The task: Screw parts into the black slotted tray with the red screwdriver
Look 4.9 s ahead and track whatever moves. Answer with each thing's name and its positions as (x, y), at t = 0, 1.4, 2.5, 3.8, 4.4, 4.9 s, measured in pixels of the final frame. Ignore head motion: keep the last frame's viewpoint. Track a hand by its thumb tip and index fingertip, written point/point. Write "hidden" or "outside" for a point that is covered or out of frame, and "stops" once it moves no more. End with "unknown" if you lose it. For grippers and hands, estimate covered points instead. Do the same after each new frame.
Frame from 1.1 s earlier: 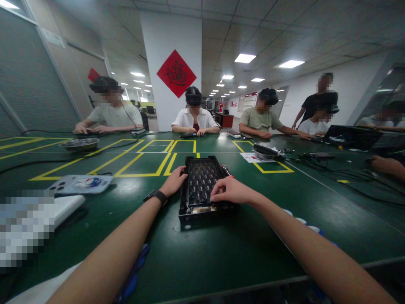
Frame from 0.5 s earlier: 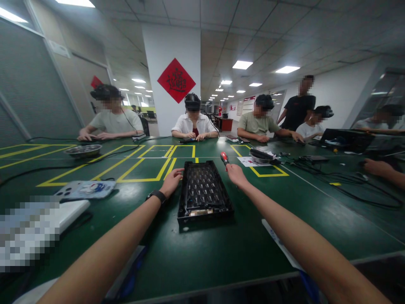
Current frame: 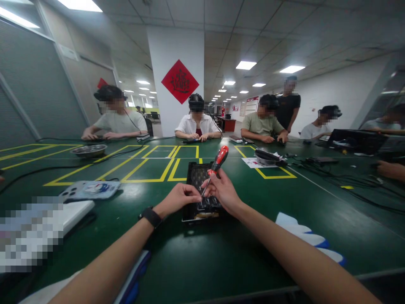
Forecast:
red and black screwdriver: (216, 167) (210, 174) (209, 175) (208, 175) (208, 176) (209, 173)
left hand: (202, 198)/(201, 199) (202, 208)/(201, 206) (201, 207)/(201, 204) (199, 207)/(202, 207) (202, 206)/(202, 202) (203, 205)/(203, 201)

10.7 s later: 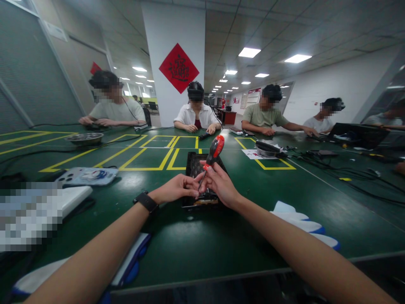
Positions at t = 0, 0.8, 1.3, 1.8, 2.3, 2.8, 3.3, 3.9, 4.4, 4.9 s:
red and black screwdriver: (209, 161) (212, 161) (212, 160) (222, 141) (225, 155) stops
left hand: (199, 196)/(200, 195) (199, 193)/(202, 194) (199, 194)/(201, 194) (218, 174)/(217, 173) (217, 185)/(215, 185) (216, 186)/(217, 187) (217, 188)/(218, 187) (217, 186)/(217, 188) (216, 189)/(217, 190) (216, 190)/(215, 189)
right hand: (209, 168)/(202, 162) (211, 167)/(203, 162) (212, 167)/(203, 163) (222, 145)/(214, 144) (225, 163)/(217, 157) stops

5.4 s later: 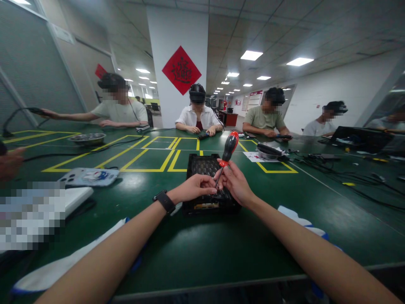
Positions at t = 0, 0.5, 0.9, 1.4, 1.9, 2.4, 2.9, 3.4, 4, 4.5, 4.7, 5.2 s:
left hand: (217, 192)/(218, 192) (217, 192)/(218, 192) (218, 195)/(217, 193) (219, 193)/(216, 192) (219, 194)/(217, 193) (220, 193)/(219, 188) (222, 196)/(219, 196) (221, 194)/(219, 194) (219, 187)/(216, 197) (220, 188)/(216, 200) (220, 186)/(215, 199) (220, 192)/(219, 192)

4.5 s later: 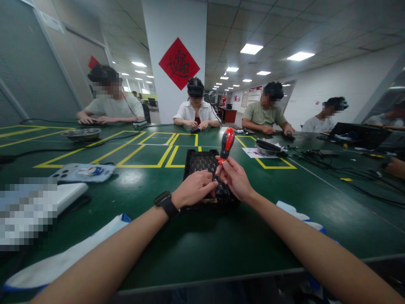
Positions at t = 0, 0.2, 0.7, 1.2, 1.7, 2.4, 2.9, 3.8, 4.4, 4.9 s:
red and black screwdriver: (223, 156) (224, 156) (223, 156) (224, 157) (225, 156) (226, 156) (225, 157) (171, 159) (173, 168) (172, 168)
black slotted tray: (208, 179) (208, 179) (208, 179) (208, 179) (208, 179) (208, 179) (208, 179) (208, 179) (206, 178) (285, 158)
left hand: (218, 183)/(215, 196) (219, 182)/(214, 195) (219, 187)/(218, 187) (218, 190)/(218, 191) (219, 188)/(219, 190) (221, 192)/(217, 191) (220, 189)/(218, 190) (171, 164)/(169, 174) (177, 172)/(170, 179) (176, 172)/(170, 179)
right hand: (226, 162)/(218, 157) (226, 162)/(219, 157) (228, 161)/(217, 159) (227, 162)/(218, 159) (228, 161)/(218, 159) (228, 161)/(219, 158) (227, 161)/(220, 157) (240, 147)/(227, 159) (222, 167)/(225, 166) (300, 150)/(304, 151)

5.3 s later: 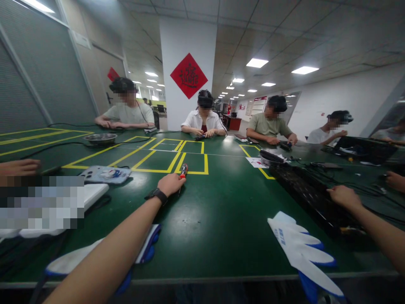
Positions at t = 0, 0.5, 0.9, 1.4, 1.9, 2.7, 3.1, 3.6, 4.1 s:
right hand: (330, 192)/(329, 196) (320, 183)/(324, 189) unknown

